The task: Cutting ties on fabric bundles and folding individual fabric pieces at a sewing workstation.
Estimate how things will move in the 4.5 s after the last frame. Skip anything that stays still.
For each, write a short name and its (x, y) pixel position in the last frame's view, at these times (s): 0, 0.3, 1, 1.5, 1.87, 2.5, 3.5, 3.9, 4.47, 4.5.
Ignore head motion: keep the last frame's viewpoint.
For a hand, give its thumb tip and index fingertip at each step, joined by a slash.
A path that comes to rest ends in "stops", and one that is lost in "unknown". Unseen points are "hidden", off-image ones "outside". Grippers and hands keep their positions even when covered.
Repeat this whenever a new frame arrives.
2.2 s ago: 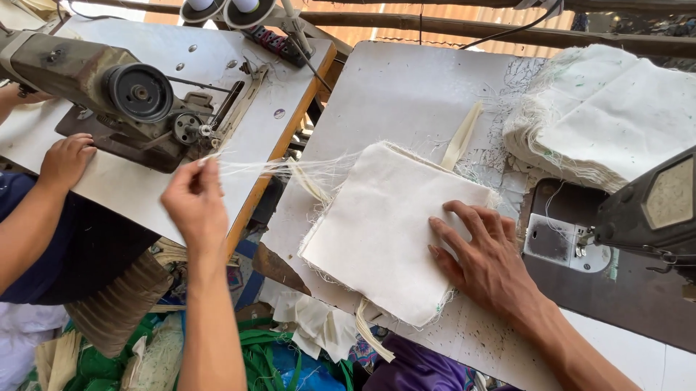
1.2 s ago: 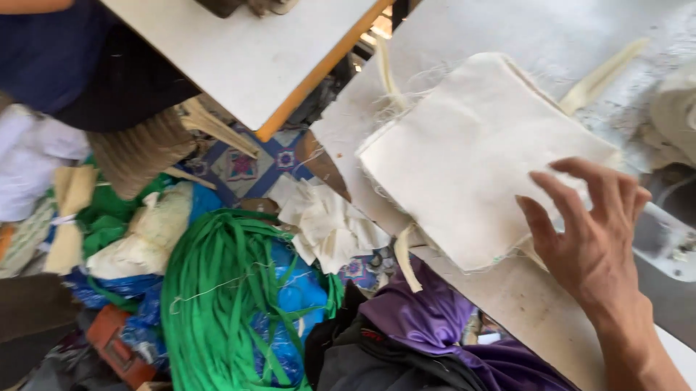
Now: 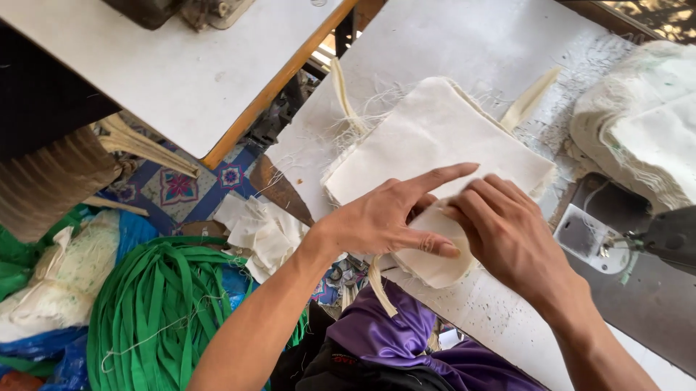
left hand: (458, 254)/(479, 164) (425, 187)/(441, 184) (440, 257)/(440, 254) (442, 248)/(437, 247) (410, 194)/(422, 211) (420, 205)/(459, 174) (411, 185)/(427, 214) (436, 269)/(440, 249) (429, 185)/(428, 186) (429, 182)/(423, 184)
right hand: (446, 211)/(459, 216) (432, 286)/(437, 270) (472, 256)/(469, 254) (481, 257)/(481, 256) (432, 282)/(436, 271) (439, 279)/(434, 271) (466, 244)/(451, 247) (470, 248)/(471, 251) (428, 288)/(435, 266) (424, 287)/(430, 265)

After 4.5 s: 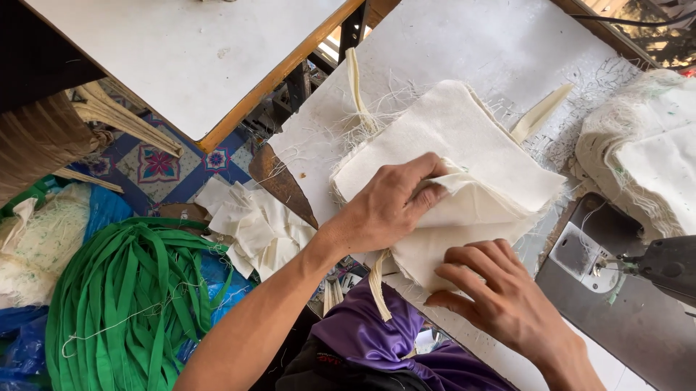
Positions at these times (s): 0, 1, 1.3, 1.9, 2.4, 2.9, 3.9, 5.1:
left hand: (448, 191)/(441, 192) (439, 200)/(455, 210) (431, 199)/(454, 210) (446, 233)/(458, 223) (447, 196)/(444, 180) (420, 194)/(453, 210) (462, 186)/(411, 210) (444, 268)/(454, 245)
right hand: (427, 296)/(437, 275) (434, 295)/(440, 280) (458, 289)/(438, 280) (460, 267)/(454, 262) (432, 298)/(442, 277) (468, 264)/(445, 265) (445, 284)/(450, 286) (469, 271)/(468, 249)

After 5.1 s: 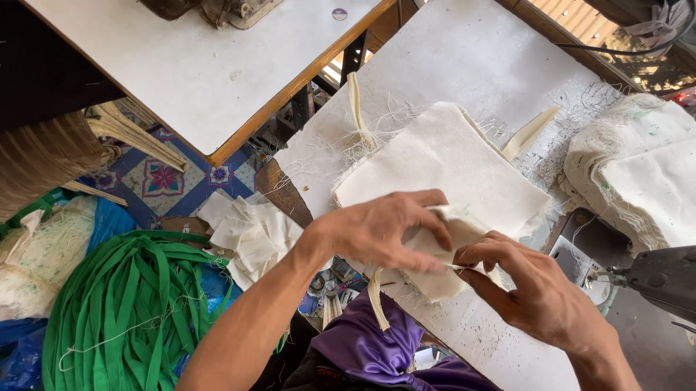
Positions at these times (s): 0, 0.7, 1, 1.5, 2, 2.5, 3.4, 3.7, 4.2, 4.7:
left hand: (439, 276)/(449, 255) (457, 253)/(464, 234) (437, 197)/(447, 182) (424, 218)/(449, 230) (426, 219)/(449, 232) (445, 229)/(434, 225) (430, 205)/(451, 212) (442, 274)/(462, 234) (451, 203)/(417, 217) (449, 212)/(416, 219)
right hand: (464, 280)/(462, 259) (456, 239)/(464, 213) (431, 311)/(437, 283) (453, 275)/(444, 274) (444, 287)/(440, 283) (437, 277)/(456, 263) (441, 286)/(436, 282) (462, 264)/(454, 255) (435, 288)/(440, 286) (432, 310)/(436, 286)

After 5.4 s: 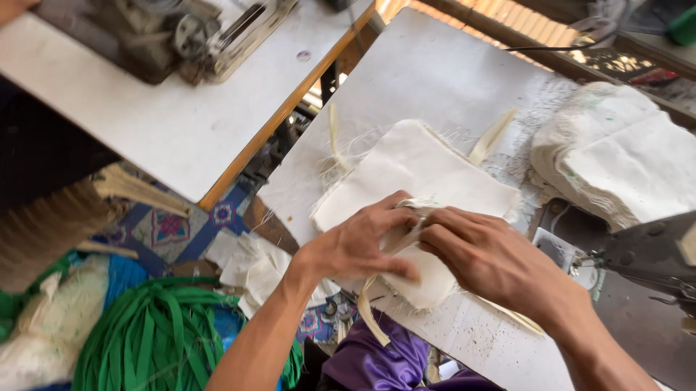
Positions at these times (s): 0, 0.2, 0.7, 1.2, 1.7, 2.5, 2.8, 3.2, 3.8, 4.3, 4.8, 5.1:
batch of white fabric squares: (415, 198) (421, 195) (525, 168) (617, 144) stops
batch of white fabric squares: hidden hidden (433, 220) (433, 220) (433, 220) (424, 215) (414, 208) (414, 201) (413, 206) (411, 205) (413, 202) (413, 200)
left hand: (420, 283)/(438, 230) (419, 229)/(419, 227) outside (556, 149)/(604, 170) (406, 259)/(425, 260) (432, 332)/(446, 248) (415, 234)/(428, 179) (398, 220)/(419, 228) (403, 240)/(414, 247) (399, 239)/(417, 244) (412, 229)/(407, 234) (396, 214)/(407, 227)
right hand: (427, 254)/(418, 240) (438, 261)/(444, 239) (473, 362)/(477, 349) (472, 365)/(471, 351) (422, 308)/(433, 306) (446, 294)/(440, 288) (439, 277)/(451, 260) (415, 296)/(423, 295) (445, 279)/(421, 277) (425, 298)/(419, 292) (420, 287)/(425, 275) (417, 295)/(419, 294)

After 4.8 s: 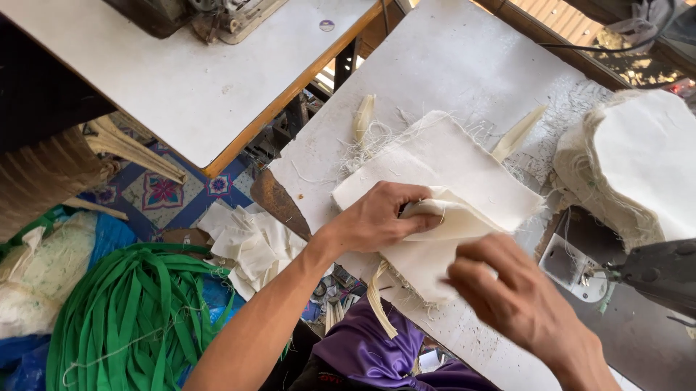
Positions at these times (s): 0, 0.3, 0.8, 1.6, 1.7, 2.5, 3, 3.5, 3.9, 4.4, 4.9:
batch of white fabric squares: (440, 193) (440, 191) (437, 195) (439, 187) (437, 188) (440, 191) (441, 187) (446, 190) (443, 195) (479, 190) (620, 177)
left hand: (438, 222)/(431, 227) (421, 205)/(433, 220) (422, 240)/(440, 251) (437, 217)/(428, 204) (432, 206)/(423, 198) (427, 226)/(448, 220) (445, 207)/(452, 209) (428, 193)/(440, 202) (427, 210)/(444, 225) (448, 214)/(465, 203) unknown
right hand: (441, 284)/(450, 272) (433, 291)/(434, 289) (453, 283)/(436, 266) (427, 311)/(427, 281) (424, 305)/(428, 289) (443, 295)/(434, 283) (433, 317)/(440, 283) (451, 300)/(441, 293) (447, 296)/(440, 290) (480, 278)/(486, 251) (480, 369)/(484, 351)

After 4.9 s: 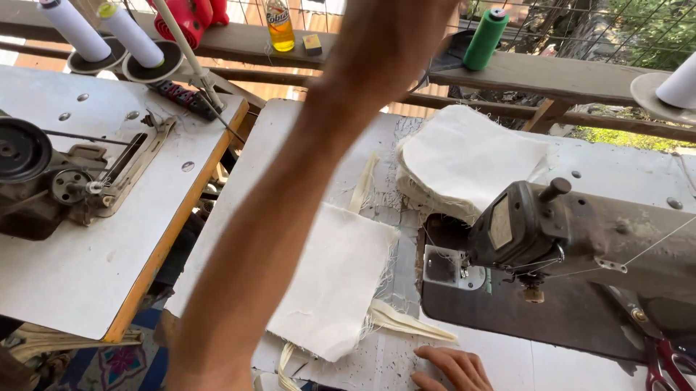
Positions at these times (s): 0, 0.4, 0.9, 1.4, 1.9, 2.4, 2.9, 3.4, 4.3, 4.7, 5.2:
batch of white fabric squares: (365, 200) (418, 167) stops
stack of white fabric squares: (326, 280) (326, 280) (326, 280) (326, 280) (326, 280) (326, 280) (326, 280) (326, 280) (302, 278) stops
clump of frayed white threads: (253, 237) (253, 237) (255, 238) (193, 70) (298, 88) outside hidden hidden hidden hidden hidden
right hand: (415, 387)/(412, 368) (422, 386)/(415, 370) (372, 373)/(356, 344) (341, 358)/(316, 325) (336, 366)/(312, 322) (339, 363)/(312, 323) (348, 350)/(324, 316) (347, 354)/(309, 329) (369, 341)/(353, 323) (359, 332)/(360, 330) (377, 301)/(366, 301)

